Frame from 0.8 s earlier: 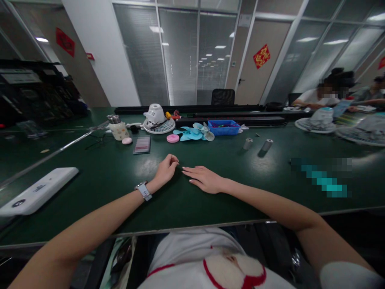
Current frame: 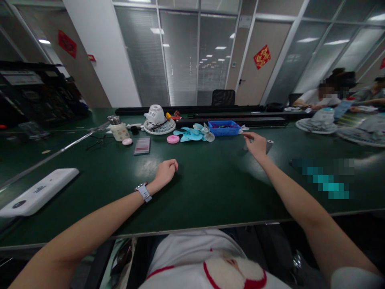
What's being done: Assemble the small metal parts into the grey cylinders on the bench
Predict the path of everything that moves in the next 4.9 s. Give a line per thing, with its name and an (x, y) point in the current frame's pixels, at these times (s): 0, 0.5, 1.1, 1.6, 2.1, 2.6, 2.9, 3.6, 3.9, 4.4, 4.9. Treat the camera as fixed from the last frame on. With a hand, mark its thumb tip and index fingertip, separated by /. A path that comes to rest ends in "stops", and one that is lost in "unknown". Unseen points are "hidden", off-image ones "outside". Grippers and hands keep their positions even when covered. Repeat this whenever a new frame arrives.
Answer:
short grey cylinder: (247, 145) (247, 145) (247, 145) (248, 144) (239, 143) (194, 171) (194, 171) (241, 142) (248, 144) stops
small metal part: (243, 135) (247, 137) hidden hidden hidden (194, 167) (193, 165) (186, 165) (184, 171) (184, 171) (213, 147)
left hand: (172, 167)/(176, 171) (173, 166)/(177, 171) (173, 167)/(177, 171) (173, 167)/(177, 172) (174, 166)/(179, 170) (193, 168)/(195, 166) (192, 164)/(193, 163) (186, 165)/(184, 166) (178, 161)/(176, 166) (177, 162)/(176, 165) (178, 165)/(178, 162)
right hand: (245, 137)/(241, 133) (251, 138)/(246, 135) (247, 142)/(247, 134) (244, 144)/(248, 142) (236, 143)/(239, 142) (190, 181)/(191, 170) (191, 180)/(191, 170) (236, 142)/(241, 139) (245, 144)/(252, 141) (191, 181)/(181, 174) (219, 150)/(212, 147)

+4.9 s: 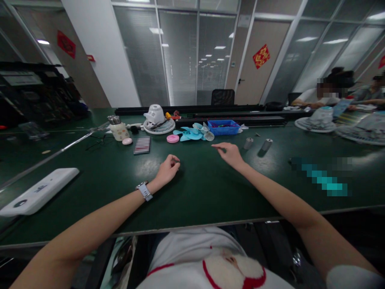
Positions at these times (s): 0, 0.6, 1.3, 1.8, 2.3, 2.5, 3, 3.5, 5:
short grey cylinder: (248, 144) (248, 144) (248, 143) (211, 152) (194, 170) (193, 170) (233, 141) (249, 144) (249, 144)
small metal part: (212, 146) (248, 137) hidden hidden (194, 166) (190, 161) (189, 169) (186, 169) (251, 137)
left hand: (178, 164)/(178, 162) (176, 164)/(181, 163) (178, 165)/(181, 164) (187, 163)/(187, 159) (194, 165)/(195, 164) (187, 162)/(188, 161) (188, 169)/(189, 167) (180, 161)/(184, 162) (180, 162)/(183, 163)
right hand: (218, 149)/(212, 146) (252, 138)/(247, 135) (244, 144)/(250, 140) (210, 157)/(211, 148) (191, 179)/(190, 168) (191, 179)/(190, 167) (228, 145)/(232, 139) unknown

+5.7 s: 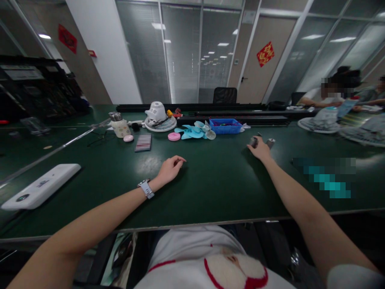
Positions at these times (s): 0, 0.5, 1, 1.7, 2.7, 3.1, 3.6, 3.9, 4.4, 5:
short grey cylinder: (253, 142) (252, 143) (218, 148) (195, 168) (254, 142) stops
small metal part: hidden hidden hidden (193, 156) (188, 167) (188, 167) (201, 157) (251, 134) (255, 136) (254, 138)
left hand: (182, 161)/(185, 162) (182, 161)/(185, 162) (188, 161)/(189, 159) (191, 158)/(192, 157) (185, 161)/(186, 163) (182, 159)/(182, 157) stops
right hand: (248, 145)/(254, 137) (248, 143)/(255, 140) (216, 151)/(218, 145) (193, 176)/(192, 166) (251, 142)/(258, 139) (208, 159)/(204, 152) (209, 157)/(201, 156) (254, 136)/(249, 133) (258, 137)/(255, 134) (255, 138)/(255, 135)

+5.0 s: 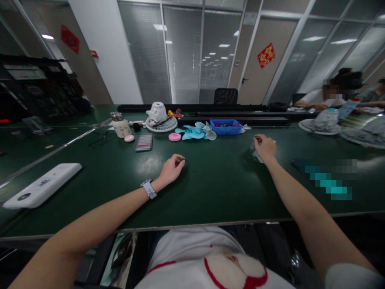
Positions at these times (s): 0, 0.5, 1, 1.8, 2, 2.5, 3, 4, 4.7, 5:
short grey cylinder: (253, 144) (253, 144) (254, 143) (195, 171) (195, 170) (202, 162) (250, 143) stops
small metal part: (255, 139) hidden hidden (197, 166) (196, 161) (191, 169) (188, 167) (204, 155) (250, 136) hidden
left hand: (184, 161)/(183, 159) (184, 162)/(184, 160) (184, 162)/(184, 160) (196, 167)/(198, 165) (193, 162)/(195, 161) (191, 169)/(192, 167) (188, 162)/(188, 162) (185, 159)/(184, 159) stops
right hand: (256, 139)/(256, 136) (248, 147)/(257, 138) (249, 144)/(255, 141) (191, 180)/(192, 170) (191, 180)/(191, 169) (199, 167)/(200, 158) (246, 144)/(251, 142) (213, 156)/(204, 155) (254, 138)/(249, 135) (250, 139)/(249, 135)

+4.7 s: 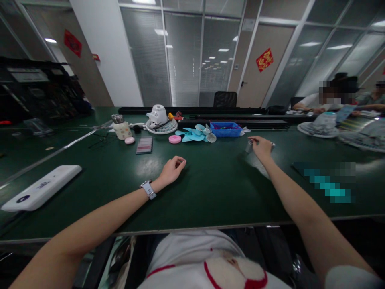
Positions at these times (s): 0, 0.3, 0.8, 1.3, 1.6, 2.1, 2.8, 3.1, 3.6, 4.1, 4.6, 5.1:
short grey cylinder: (248, 146) (248, 146) (250, 146) (249, 145) (222, 149) (198, 172) (197, 172) (216, 150) (251, 146) stops
small metal part: (250, 139) hidden hidden hidden hidden (197, 167) (190, 169) (190, 168) (189, 168) (189, 168) (188, 171) (229, 141)
left hand: (185, 162)/(185, 162) (185, 162)/(185, 162) (185, 162)/(185, 162) (185, 162)/(185, 163) (187, 163)/(187, 162) (195, 168)/(197, 166) (189, 167)/(190, 167) (189, 167)/(190, 167) (188, 165)/(189, 166) (186, 161)/(187, 164) stops
right hand: (253, 141)/(248, 138) (249, 142)/(248, 137) (244, 148)/(250, 144) (243, 146)/(249, 145) (218, 153)/(221, 148) (193, 181)/(193, 171) (193, 181)/(192, 171) (212, 155)/(213, 148) (245, 146)/(254, 142) (196, 178)/(187, 168) (193, 176)/(186, 174) (233, 144)/(227, 142)

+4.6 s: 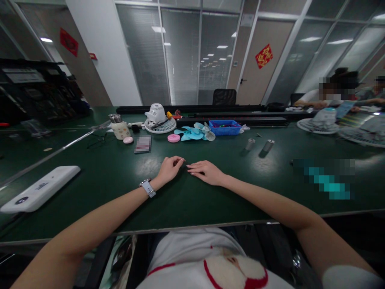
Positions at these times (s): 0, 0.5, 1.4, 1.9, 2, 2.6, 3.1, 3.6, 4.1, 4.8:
short grey cylinder: (250, 144) (250, 144) (250, 144) (250, 144) (250, 144) (250, 144) (250, 144) (249, 144) (250, 144) (207, 156)
small metal part: (187, 169) (228, 139) (250, 137) (251, 137) (250, 137) hidden hidden hidden hidden hidden
right hand: (192, 174)/(185, 173) (232, 142)/(226, 140) (253, 138)/(251, 136) (253, 139)/(252, 136) (252, 139)/(251, 136) (249, 140)/(250, 135) (247, 141)/(253, 135) (245, 145)/(250, 143) (244, 145)/(250, 143) (203, 161)/(205, 153)

